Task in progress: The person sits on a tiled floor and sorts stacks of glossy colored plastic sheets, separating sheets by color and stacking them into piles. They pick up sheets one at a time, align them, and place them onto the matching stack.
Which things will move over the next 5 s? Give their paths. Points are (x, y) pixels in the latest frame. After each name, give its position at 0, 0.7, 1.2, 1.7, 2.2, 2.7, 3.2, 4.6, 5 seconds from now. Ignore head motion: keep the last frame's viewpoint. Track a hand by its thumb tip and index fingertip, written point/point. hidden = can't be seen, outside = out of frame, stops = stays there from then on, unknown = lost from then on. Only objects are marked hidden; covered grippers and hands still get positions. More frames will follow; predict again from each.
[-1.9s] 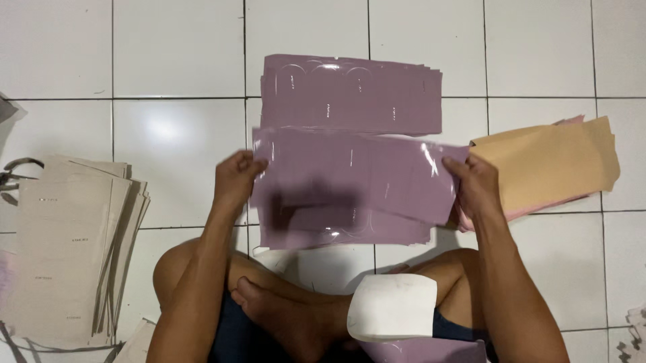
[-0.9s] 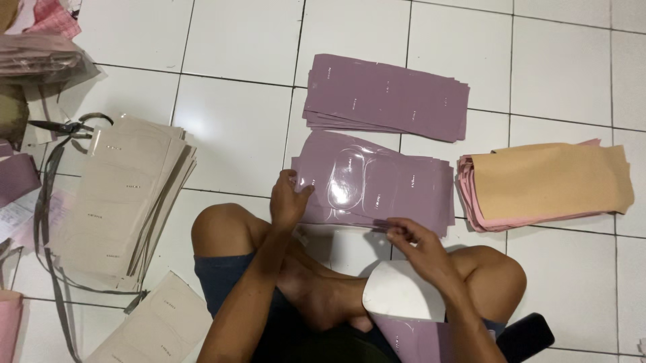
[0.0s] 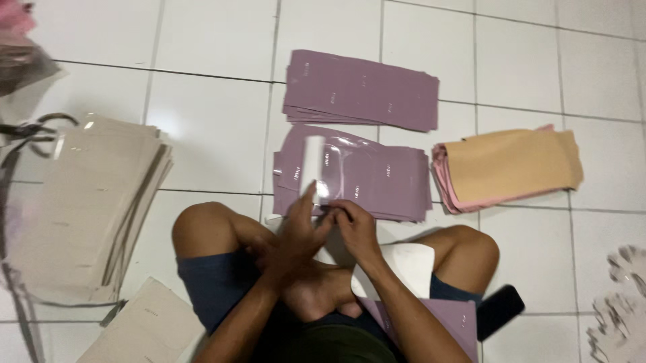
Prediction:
glossy purple sheet: (353, 176) (330, 198) (231, 262) (245, 251) (252, 241) (249, 248) stops
glossy purple sheet: hidden (344, 154) (347, 178) (368, 171) (363, 168) (285, 230) (245, 265) (262, 257) hidden
glossy purple sheet: hidden hidden hidden hidden hidden hidden (350, 172) (370, 172) (313, 209)
left hand: (330, 219)/(312, 186) (248, 219)/(251, 211) (136, 301)/(133, 285) (170, 272)/(156, 256) (178, 256)/(179, 244) (126, 259)/(164, 247) (161, 261)/(146, 262) (292, 151)/(275, 137) (214, 259)/(218, 249)
right hand: (337, 210)/(331, 202) (416, 196)/(422, 190) (404, 188)/(419, 193) (445, 174)/(445, 170) (416, 145)/(413, 134) (385, 174)/(379, 168) (390, 189)/(397, 182) (427, 157)/(420, 146) (400, 182)/(400, 183)

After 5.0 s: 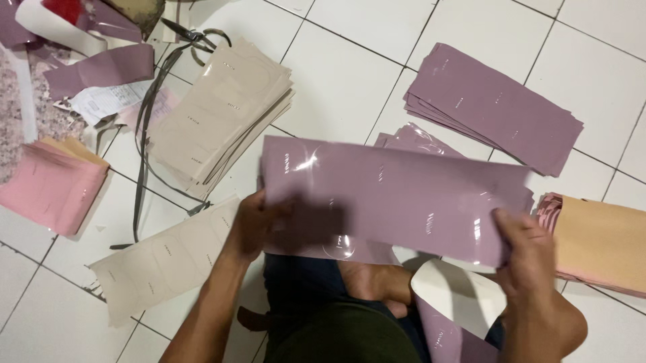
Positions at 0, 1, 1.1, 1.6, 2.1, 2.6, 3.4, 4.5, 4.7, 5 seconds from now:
glossy purple sheet: (394, 202) (337, 283) (325, 280) (377, 145) (512, 123) (490, 109) stops
glossy purple sheet: hidden (458, 192) (458, 192) (458, 192) (458, 192) (449, 188) (544, 208) (336, 207) (328, 204) (327, 205)
left hand: (289, 205)/(293, 198) (279, 309)/(291, 286) (265, 315)/(298, 283) (342, 98)/(345, 84) (421, 93)/(421, 85) (372, 173)/(359, 150) (464, 205)/(479, 172) (281, 175)/(256, 154) (265, 191)/(260, 184) (261, 190)/(261, 179)
right hand: (498, 214)/(497, 215) (368, 252)/(399, 197) (375, 252)/(365, 226) (435, 240)/(429, 233) (619, 137)/(616, 136) (512, 194)/(526, 178) (505, 206)/(500, 193) (526, 233)/(532, 226) (527, 236)/(530, 228) (527, 235)/(527, 223)

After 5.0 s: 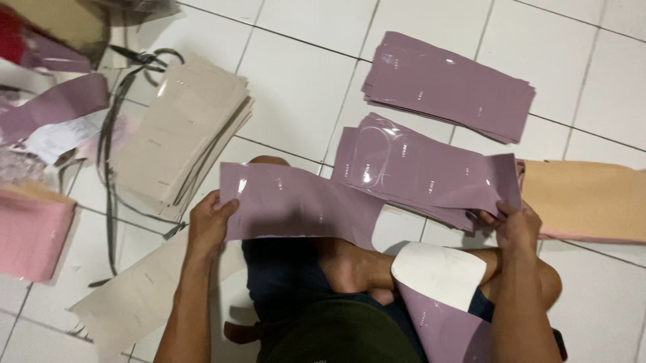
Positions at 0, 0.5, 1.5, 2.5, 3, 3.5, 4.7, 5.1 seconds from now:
glossy purple sheet: (434, 171) (413, 175) (289, 217) (291, 216) hidden hidden hidden hidden
glossy purple sheet: hidden hidden (403, 174) (452, 179) (293, 200) (281, 251) (450, 85) (450, 85)
left hand: (236, 200)/(235, 190) (237, 203)/(203, 180) (270, 267)/(266, 224) (226, 218)/(223, 212) (229, 220)/(237, 214) (228, 258)/(234, 242) (362, 156)/(367, 134) (379, 157)/(378, 154)
right hand: (503, 202)/(501, 192) (475, 195)/(468, 185) (464, 201)/(474, 205) (468, 176)/(443, 173) (240, 221)/(226, 188) (311, 226)/(297, 203) (498, 147)/(510, 133) (442, 198)/(450, 182)

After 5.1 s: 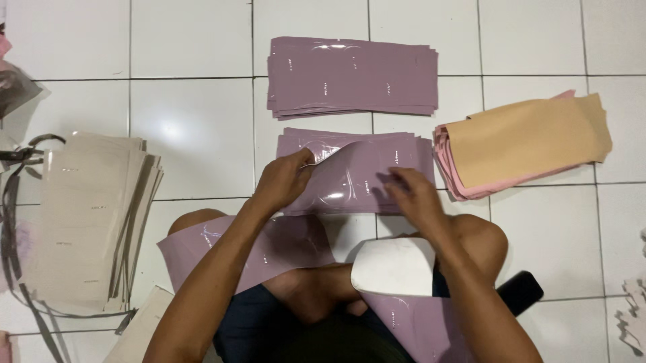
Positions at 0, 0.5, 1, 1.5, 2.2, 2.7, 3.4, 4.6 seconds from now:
glossy purple sheet: (358, 176) (392, 169) (387, 165) (274, 231) (211, 280) (205, 275) (285, 195) (353, 81)
left hand: (311, 168)/(309, 165) (274, 163)/(301, 149) (316, 184)/(313, 174) (189, 247)/(187, 244) (127, 326)/(118, 318) (121, 321)/(118, 306) (189, 211)/(183, 200) (299, 80)/(283, 81)
right hand: (385, 187)/(388, 168) (443, 122)/(441, 112) (432, 167)/(438, 158) (364, 228)/(358, 236) (329, 244)/(333, 238) (303, 227)/(300, 202) (392, 185)/(392, 179) (406, 85)/(417, 86)

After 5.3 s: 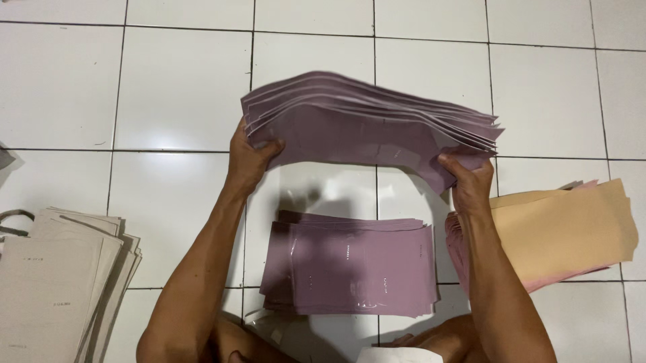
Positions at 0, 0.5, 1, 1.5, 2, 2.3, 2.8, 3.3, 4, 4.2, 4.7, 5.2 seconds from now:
stack of long purple sheets: (367, 126) (357, 134) (357, 147) (347, 161) (231, 266) (204, 362) outside outside outside outside (190, 362) (190, 356)
glossy purple sheet: (363, 139) (354, 149) (356, 152) (348, 162) hidden hidden hidden hidden hidden hidden hidden hidden
left hand: (282, 145)/(271, 121) (273, 149)/(271, 144) (274, 153)/(276, 153) (279, 153)/(281, 141) (128, 321)/(138, 291) outside outside outside outside outside/(95, 345) outside outside/(189, 361)
right hand: (439, 160)/(448, 148) (440, 158)/(442, 148) (432, 161)/(432, 162) (413, 163)/(414, 164) (337, 231)/(328, 226) (304, 262)/(299, 264) (260, 277)/(261, 270) (291, 298)/(284, 284) outside (225, 354)/(227, 333) (221, 350)/(224, 331) (245, 310)/(243, 313)

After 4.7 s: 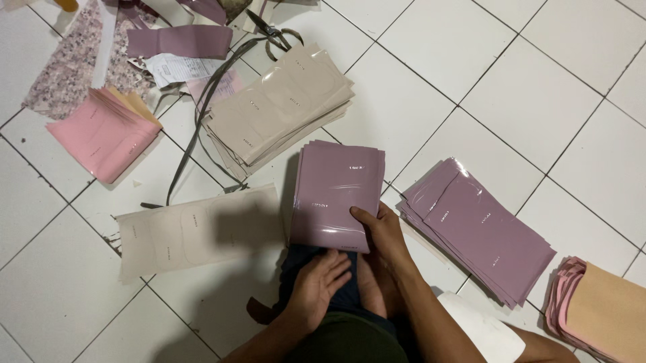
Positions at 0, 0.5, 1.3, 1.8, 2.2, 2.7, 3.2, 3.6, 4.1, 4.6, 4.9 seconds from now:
stack of long purple sheets: (338, 197) (341, 192) (38, 100) (102, 134) hidden hidden hidden hidden hidden hidden hidden
curved purple sheet with white back: (485, 331) (485, 331) (485, 331) (485, 331) (485, 331) outside outside (429, 336) (436, 324) stops
left hand: (331, 253)/(340, 251) (323, 214)/(319, 202) (53, 125)/(63, 120) (122, 145)/(127, 141) (392, 230)/(398, 216) outside/(424, 354) (402, 269)/(407, 271) (352, 244)/(349, 243) (430, 216)/(419, 173) (426, 199)/(405, 163) (425, 205)/(415, 190)
right hand: (354, 208)/(353, 203) (381, 199)/(368, 203) (377, 211)/(383, 211) (426, 237)/(429, 236) (487, 328)/(510, 313) outside outside outside (499, 266)/(516, 269) (501, 258)/(505, 266) (494, 256)/(497, 259)

